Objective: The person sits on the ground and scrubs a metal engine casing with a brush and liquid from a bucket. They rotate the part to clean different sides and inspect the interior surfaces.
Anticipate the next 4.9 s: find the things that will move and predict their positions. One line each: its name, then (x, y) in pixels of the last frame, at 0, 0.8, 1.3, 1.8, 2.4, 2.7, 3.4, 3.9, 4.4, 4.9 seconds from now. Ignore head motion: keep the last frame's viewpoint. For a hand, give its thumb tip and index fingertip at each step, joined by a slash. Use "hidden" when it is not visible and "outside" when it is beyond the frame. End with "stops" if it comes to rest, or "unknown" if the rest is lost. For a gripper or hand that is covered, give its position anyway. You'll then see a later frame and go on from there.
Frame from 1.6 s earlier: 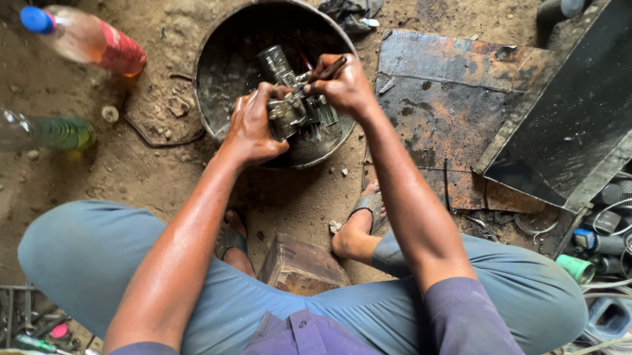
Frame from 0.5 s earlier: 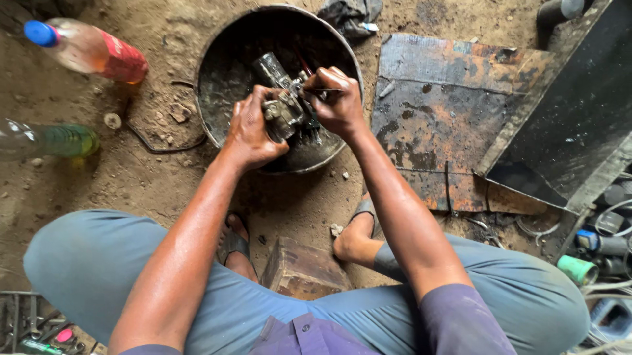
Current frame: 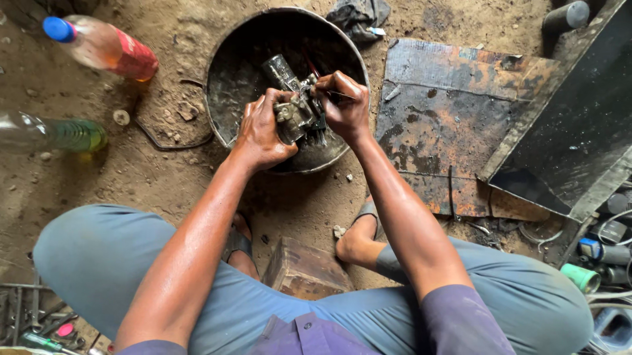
thin flat metal scraper blade: (333, 94) (327, 99) (334, 89) (336, 83) (333, 95) (325, 91) (332, 95) (326, 90) (335, 83) (324, 105)
left hand: (292, 144)/(286, 98) (291, 141)/(282, 93) (293, 145)/(276, 88) (295, 144)/(291, 97) (299, 143)/(293, 95) (294, 141)/(288, 94) stops
right hand: (315, 89)/(319, 88) (311, 100)/(313, 93) (312, 94)/(321, 89) (321, 92)/(328, 90) (324, 100)/(326, 94) (318, 93)/(317, 89) (315, 91)/(319, 92) (313, 90)/(313, 89) (317, 88)/(325, 90) (314, 93)/(316, 93)

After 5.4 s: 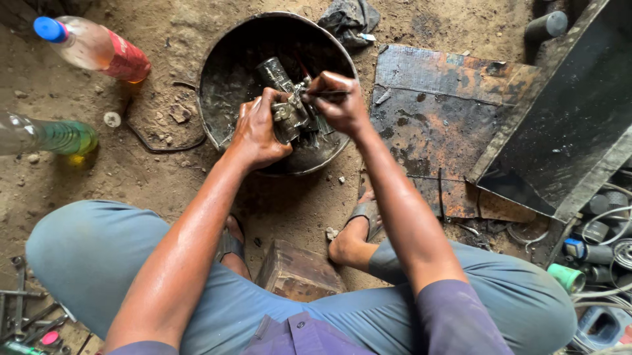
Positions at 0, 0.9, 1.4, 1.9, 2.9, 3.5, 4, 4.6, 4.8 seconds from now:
thin flat metal scraper blade: (327, 94) (349, 86) (343, 101) (338, 88) (340, 96) (331, 77) (326, 76) (330, 77) (319, 79)
left hand: (289, 145)/(283, 96) (288, 155)/(294, 106) (290, 149)/(293, 102) (289, 153)/(295, 106) (293, 156)/(296, 106) (291, 157)/(297, 109) (289, 154)/(293, 108) (284, 149)/(285, 104) (283, 148)/(284, 105)
right hand: (307, 95)/(311, 97) (325, 94)/(326, 88) (324, 102)/(329, 98) (319, 96)/(320, 94) (322, 97)/(326, 91) (311, 92)/(317, 88) (306, 95)/(311, 88) (314, 93)/(315, 87) (307, 99)/(308, 91)

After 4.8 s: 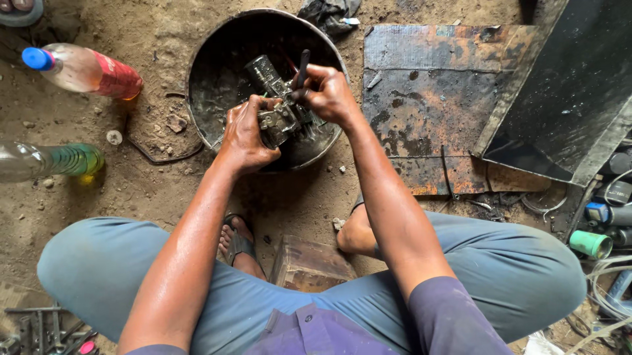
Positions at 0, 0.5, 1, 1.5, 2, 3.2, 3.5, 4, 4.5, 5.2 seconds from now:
metal engine casing: (274, 111) (270, 111) (246, 97) (277, 99) (279, 102) (265, 102) (264, 104) (259, 107) (266, 111) (265, 90)
thin flat metal scraper blade: (301, 72) (297, 75) (321, 96) (324, 93) (316, 99) (315, 95) (312, 91) (311, 101) (315, 107) (303, 110)
left hand: (277, 147)/(270, 105) (276, 146)/(268, 102) (242, 118)/(206, 64) (255, 134)/(257, 91) (255, 138)/(257, 102) (249, 141)/(255, 103) (251, 144)/(257, 109) (248, 147)/(256, 113) (256, 156)/(258, 124) (257, 71)/(241, 79)
right hand: (293, 94)/(293, 86) (287, 99)/(291, 90) (324, 97)/(318, 90) (314, 99)/(318, 93) (308, 101)/(319, 91) (304, 98)/(314, 96) (299, 93)/(309, 90) (306, 103)/(311, 101) (318, 106)/(313, 106) (305, 116)/(305, 102)

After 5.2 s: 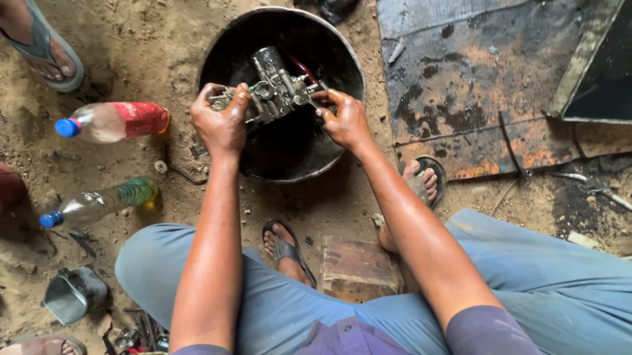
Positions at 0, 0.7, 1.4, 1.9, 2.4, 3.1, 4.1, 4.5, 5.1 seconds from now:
metal engine casing: (260, 100) (252, 104) (250, 112) (247, 114) (248, 118) (249, 117) (247, 122) (250, 122) (245, 124)
thin flat metal scraper blade: (316, 104) (320, 97) (331, 81) (325, 86) (322, 94) (333, 76) (324, 85) (324, 84) (320, 80)
left hand: (244, 85)/(235, 96) (250, 93)/(238, 99) (255, 102)/(238, 106) (258, 104)/(243, 108) (260, 101)/(244, 107) (257, 98)/(244, 108) (254, 98)/(242, 107) (257, 99)/(244, 107) (252, 95)/(240, 103)
right hand: (319, 109)/(316, 94) (326, 99)/(312, 92) (335, 88)/(313, 85) (326, 81)/(320, 82) (325, 93)/(317, 91) (329, 82)/(316, 83) (321, 82)/(313, 84) (320, 82)/(313, 83) (323, 77)/(314, 79)

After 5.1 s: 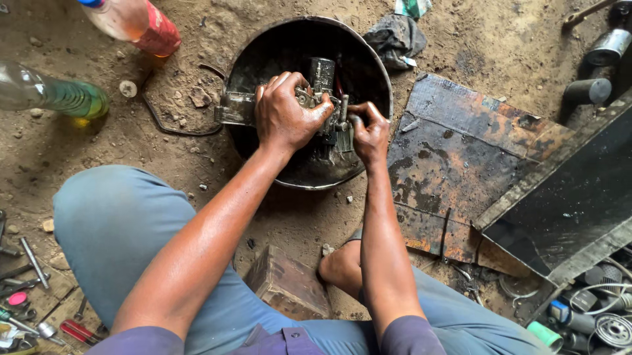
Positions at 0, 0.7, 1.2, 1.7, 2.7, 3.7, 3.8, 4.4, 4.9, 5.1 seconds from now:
metal engine casing: (296, 108) (296, 106) (300, 113) (308, 104) (313, 114) (314, 109) (313, 109) (314, 107) (305, 112) (295, 121)
thin flat metal scraper blade: (354, 115) (352, 120) (358, 121) (344, 123) (338, 127) hidden hidden hidden (413, 95) (417, 121)
left hand: (325, 94)/(306, 89) (325, 96)/(304, 93) (329, 102)/(309, 97) (323, 124)/(311, 114) (315, 128)/(307, 118) (314, 128)/(308, 116) (315, 127)/(307, 117) (318, 127)/(308, 116) (314, 120)/(302, 112) (313, 124)/(299, 112)
right hand: (358, 115)/(351, 111) (354, 122)/(346, 119) (357, 121)/(349, 113) (343, 129)/(340, 124) (341, 129)/(338, 122) (343, 110)/(337, 92) (342, 110)/(339, 95) (343, 114)/(340, 97) (415, 97)/(415, 90) (425, 122)/(418, 111)

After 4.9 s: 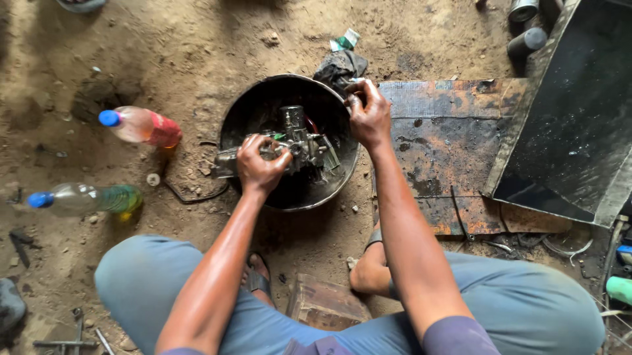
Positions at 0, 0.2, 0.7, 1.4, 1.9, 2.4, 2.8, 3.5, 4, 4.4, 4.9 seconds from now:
metal engine casing: (276, 150) (272, 160) (260, 167) (257, 170) (252, 172) (260, 168) (263, 158) (273, 158) (271, 156) (269, 159) (274, 154)
thin flat metal scraper blade: (351, 98) (362, 114) (350, 154) (334, 177) (302, 177) (283, 180) (283, 172) (287, 166) stops
left hand: (286, 152)/(274, 151) (286, 155)/(273, 152) (288, 178)/(273, 164) (293, 166)/(273, 158) (285, 147)/(256, 145) (269, 142)/(245, 154) (275, 135)/(246, 142) (291, 139)/(263, 144) (288, 137)/(261, 141) (287, 142)/(263, 147) (287, 137)/(264, 140)
right hand: (352, 98)/(349, 93) (368, 112)/(358, 107) (359, 153)/(358, 151) (341, 178)/(338, 173) (307, 184)/(306, 175) (289, 184)/(289, 182) (286, 173)/(284, 177) (286, 165)/(287, 169) (287, 167)/(289, 170) stops

